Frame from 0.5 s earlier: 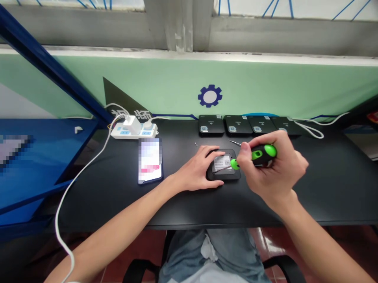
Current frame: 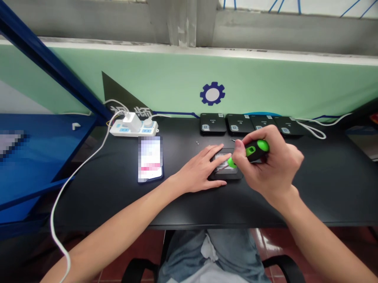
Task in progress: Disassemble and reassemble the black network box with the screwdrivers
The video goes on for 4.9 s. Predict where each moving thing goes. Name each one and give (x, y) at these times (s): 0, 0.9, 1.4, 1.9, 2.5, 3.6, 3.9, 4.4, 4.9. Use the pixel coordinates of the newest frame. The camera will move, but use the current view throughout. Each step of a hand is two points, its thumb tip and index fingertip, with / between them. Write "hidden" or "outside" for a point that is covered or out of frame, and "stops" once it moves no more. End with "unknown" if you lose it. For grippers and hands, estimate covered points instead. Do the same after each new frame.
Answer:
large lime-green and black screwdriver: (238, 159) (236, 157) (223, 159) stops
left hand: (227, 185)/(233, 155) (228, 185)/(228, 148) (228, 185)/(226, 155) stops
right hand: (239, 141)/(245, 149) (235, 139)/(240, 146) (217, 153)/(224, 153) (225, 153)/(232, 154) (221, 153)/(231, 155) (221, 152)/(231, 152) (224, 154)/(230, 152) (229, 158)/(224, 151) (226, 156)/(225, 151)

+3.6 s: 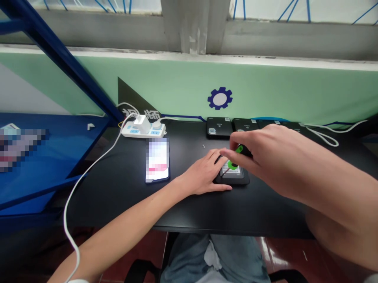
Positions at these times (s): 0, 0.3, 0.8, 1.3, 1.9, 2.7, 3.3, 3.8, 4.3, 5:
large lime-green and black screwdriver: (234, 161) (236, 161) (233, 161) (234, 161) (234, 162) (235, 159) (237, 158) (236, 160) (236, 159) (258, 139)
left hand: (234, 189)/(234, 157) (233, 190)/(233, 157) (233, 189)/(234, 157) (233, 190)/(233, 156) (233, 190)/(233, 156) (234, 189)/(235, 155) (234, 188)/(235, 156) (235, 186)/(235, 155) (234, 185)/(235, 160) (228, 165)/(231, 155)
right hand: (228, 155)/(239, 156) (232, 157)/(237, 156) (237, 162)/(232, 155) (234, 159)/(233, 154) (232, 157)/(231, 152) (233, 158)/(238, 159) (233, 156)/(235, 156) (231, 159)/(237, 158) (241, 161)/(232, 162) (263, 135)/(268, 130)

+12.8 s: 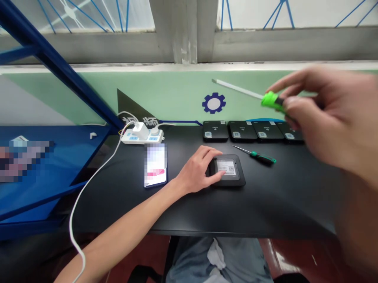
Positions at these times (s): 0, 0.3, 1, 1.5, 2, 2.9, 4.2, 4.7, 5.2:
black network box with white label: (227, 170) (228, 171) (228, 169) (227, 170) (227, 170) (227, 170) (225, 176) stops
large lime-green and black screwdriver: (273, 101) (258, 150) (255, 161) (253, 160) (251, 161) (250, 158) stops
small teal and black screwdriver: (255, 155) (255, 155) (255, 155) (255, 155) (255, 155) (254, 154) (267, 171) (267, 161) (269, 160)
left hand: (223, 171)/(224, 156) (228, 191)/(231, 159) (227, 189)/(229, 156) (227, 189)/(229, 156) (221, 167)/(222, 148) (227, 181)/(225, 153) (225, 179)/(225, 156) (220, 188)/(233, 171) (227, 191)/(228, 169)
right hand: (287, 102)/(269, 99) (262, 152)/(260, 152) (255, 165)/(254, 161) (253, 164)/(252, 159) (253, 165)/(251, 159) (256, 154)/(254, 155) (256, 169)/(256, 162) (257, 160)/(255, 157) (258, 158)/(257, 151)

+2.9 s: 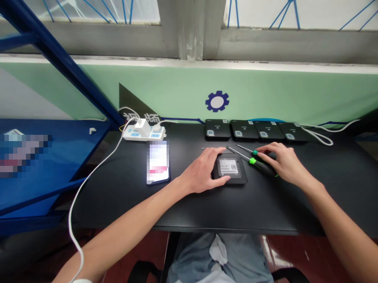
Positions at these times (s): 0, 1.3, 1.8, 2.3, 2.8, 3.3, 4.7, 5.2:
black network box with white label: (229, 168) (228, 174) (227, 176) (227, 176) (227, 189) (226, 178) (226, 173) (226, 174)
small teal and black screwdriver: (256, 153) (268, 169) (268, 160) (271, 159) (281, 183) (276, 185) (273, 187) (265, 180)
left hand: (229, 179)/(228, 151) (228, 177)/(228, 154) (222, 185)/(235, 170) (229, 188)/(230, 167) (231, 216)/(237, 173) (227, 196)/(238, 171) (229, 189)/(242, 177) (229, 190)/(242, 177)
right hand: (257, 153)/(255, 154) (257, 168)/(256, 161) (258, 158)/(256, 156) (260, 157)/(259, 150) (265, 181)/(263, 179) (273, 188)/(271, 184) (272, 187)/(268, 186) unknown

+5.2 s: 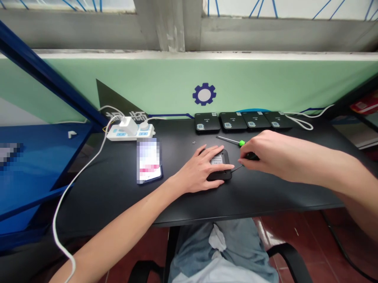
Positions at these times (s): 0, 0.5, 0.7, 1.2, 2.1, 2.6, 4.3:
black network box with white label: (217, 165) (216, 164) (217, 164) (217, 165) (218, 166) (217, 178) (218, 180)
small teal and black screwdriver: (253, 166) (246, 161) (254, 162) (260, 170) (267, 179) (262, 186) (252, 171)
left hand: (221, 180)/(233, 167) (222, 180)/(234, 166) (223, 180)/(234, 167) (223, 179)/(233, 166) (225, 181)/(223, 153) (218, 206)/(234, 171) (224, 203)/(236, 174)

